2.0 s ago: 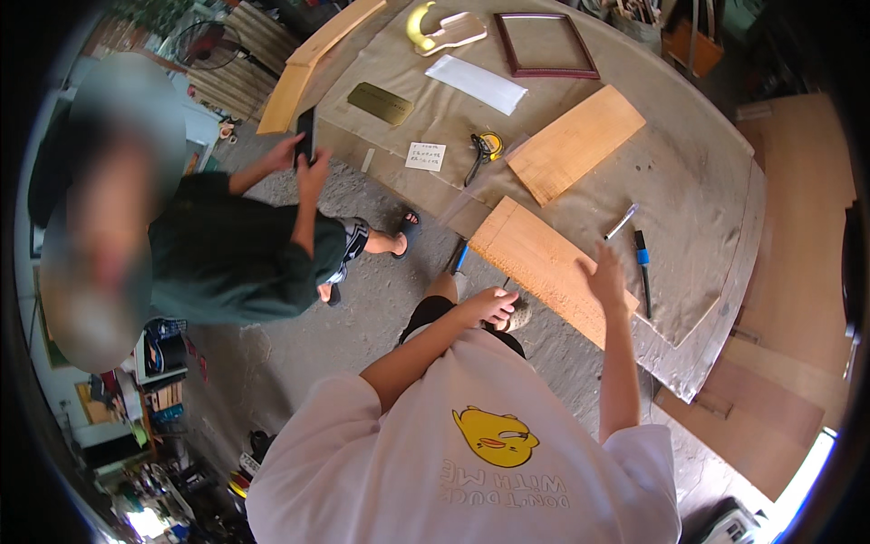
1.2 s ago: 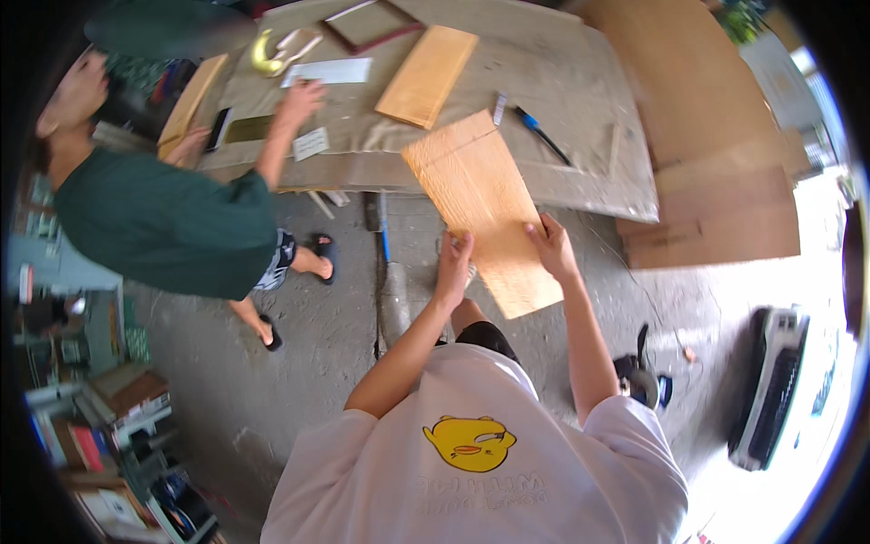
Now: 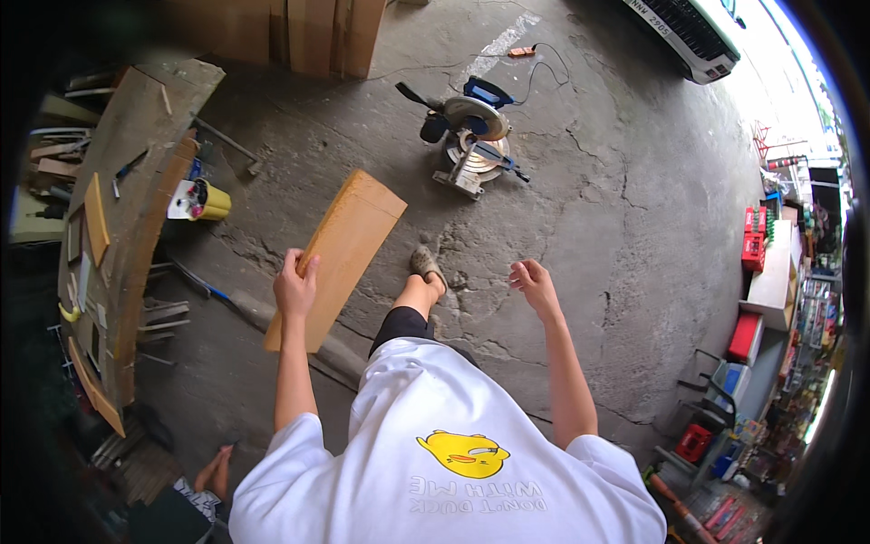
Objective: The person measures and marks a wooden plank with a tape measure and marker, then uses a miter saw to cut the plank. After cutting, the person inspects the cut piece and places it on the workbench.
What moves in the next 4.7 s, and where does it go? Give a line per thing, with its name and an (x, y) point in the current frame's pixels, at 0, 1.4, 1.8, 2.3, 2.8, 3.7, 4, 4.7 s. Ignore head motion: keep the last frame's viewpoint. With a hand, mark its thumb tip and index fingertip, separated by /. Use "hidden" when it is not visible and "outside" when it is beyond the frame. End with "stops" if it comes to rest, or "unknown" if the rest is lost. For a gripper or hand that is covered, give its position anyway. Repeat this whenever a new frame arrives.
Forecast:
light wooden plank with a marked line: (340, 258) (491, 197) (480, 190) (470, 185) stops
blue and silver miter saw: (472, 122) (472, 122) (472, 122) (472, 122) (481, 124) (499, 127) stops
left hand: (318, 255)/(306, 257) (484, 182)/(475, 194) (475, 174)/(467, 181) (488, 186)/(484, 167) (478, 184)/(480, 164) (482, 183)/(481, 166) stops
right hand: (516, 265)/(511, 269) (527, 182)/(514, 159) (505, 175)/(496, 156) (500, 164)/(495, 151) unknown

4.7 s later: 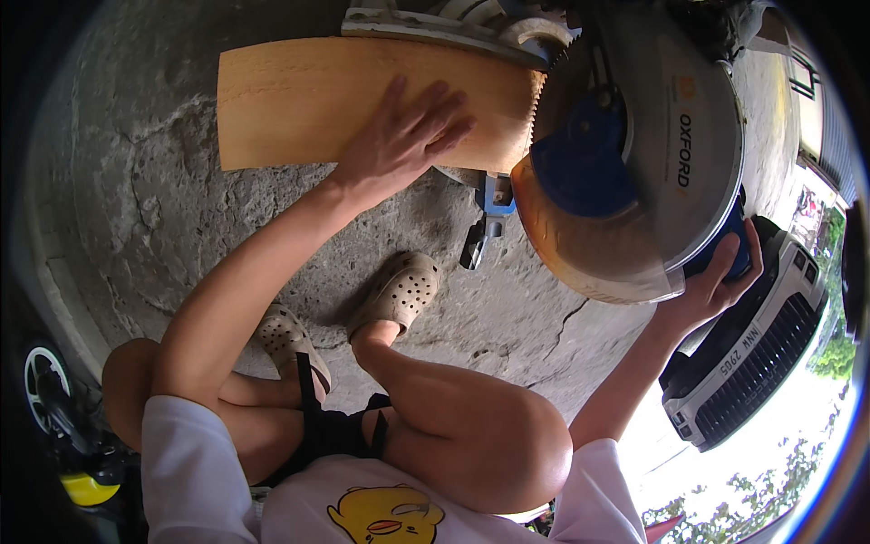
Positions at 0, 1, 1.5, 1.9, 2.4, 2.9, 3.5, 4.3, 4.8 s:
left hand: (424, 146)/(471, 120) (256, 52)/(248, 64) (251, 53)/(246, 64) (250, 53)/(245, 64) (249, 55)/(245, 65) (250, 54)/(244, 67) (462, 175)/(499, 127) (463, 172)/(498, 133) (469, 166)/(499, 126)

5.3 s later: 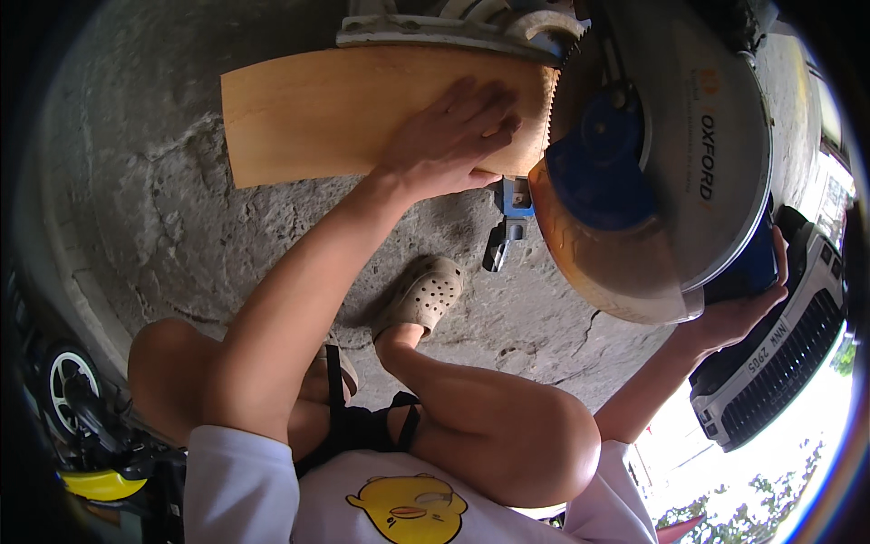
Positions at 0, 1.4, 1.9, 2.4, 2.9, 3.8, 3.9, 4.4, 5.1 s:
blue and silver miter saw: (650, 166) (657, 143) (657, 143) (656, 144) (652, 144) (649, 141) (648, 139) stops

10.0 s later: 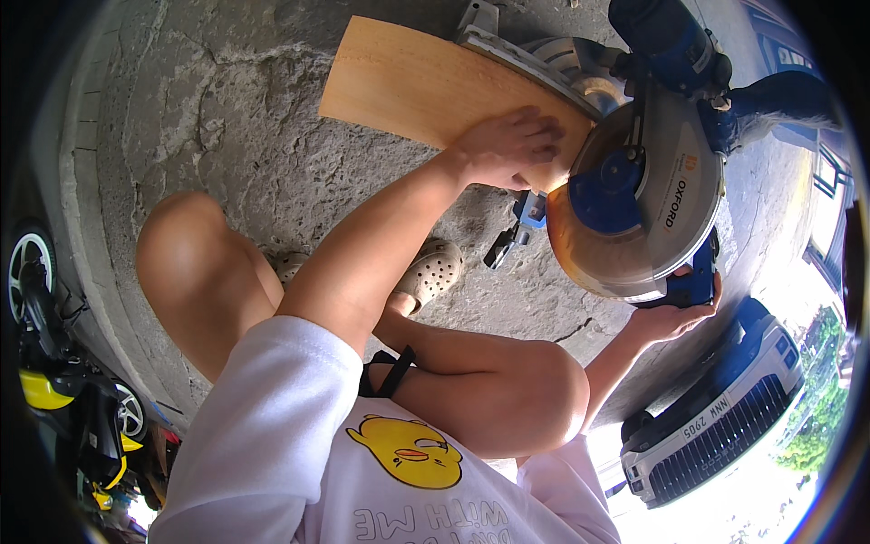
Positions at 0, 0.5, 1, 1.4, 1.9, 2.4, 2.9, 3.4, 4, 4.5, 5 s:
blue and silver miter saw: (640, 184) (640, 183) (640, 183) (640, 184) (640, 183) (677, 181) (697, 163) (695, 151) (700, 148) stops

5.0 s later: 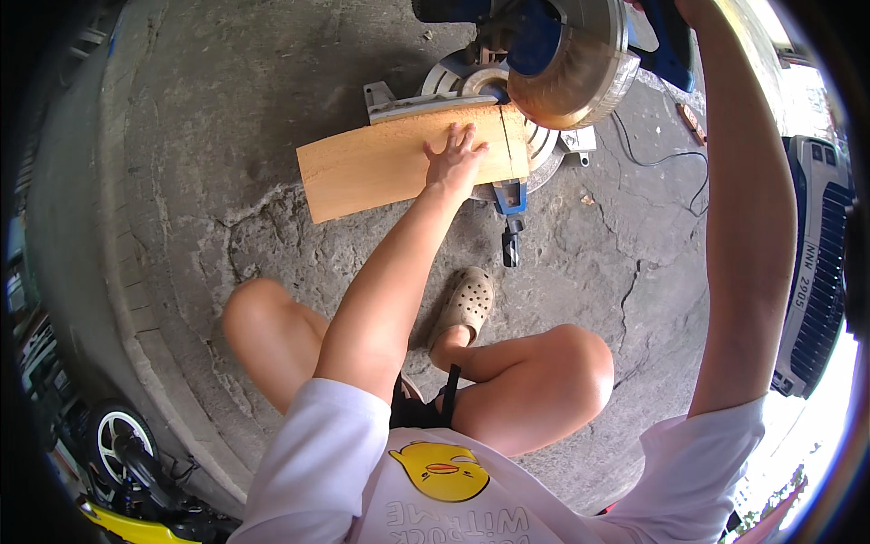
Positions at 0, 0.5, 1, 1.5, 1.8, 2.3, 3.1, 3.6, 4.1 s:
light wooden plank with a marked line: (415, 156) (416, 157) (415, 157) (415, 156) (414, 156) (416, 155) (411, 158) (435, 154) (417, 158)
blue and silver miter saw: (571, 52) (574, 51) (574, 51) (576, 52) (575, 52) (579, 53) (582, 48) (614, 54) (583, 49)
left hand: (459, 177)/(487, 145) (458, 177)/(488, 146) (461, 182)/(487, 144) (461, 179)/(488, 145) (459, 176)/(489, 146) (465, 174)/(489, 146) (463, 173)/(488, 145) (478, 180)/(501, 144) (469, 180)/(490, 144)

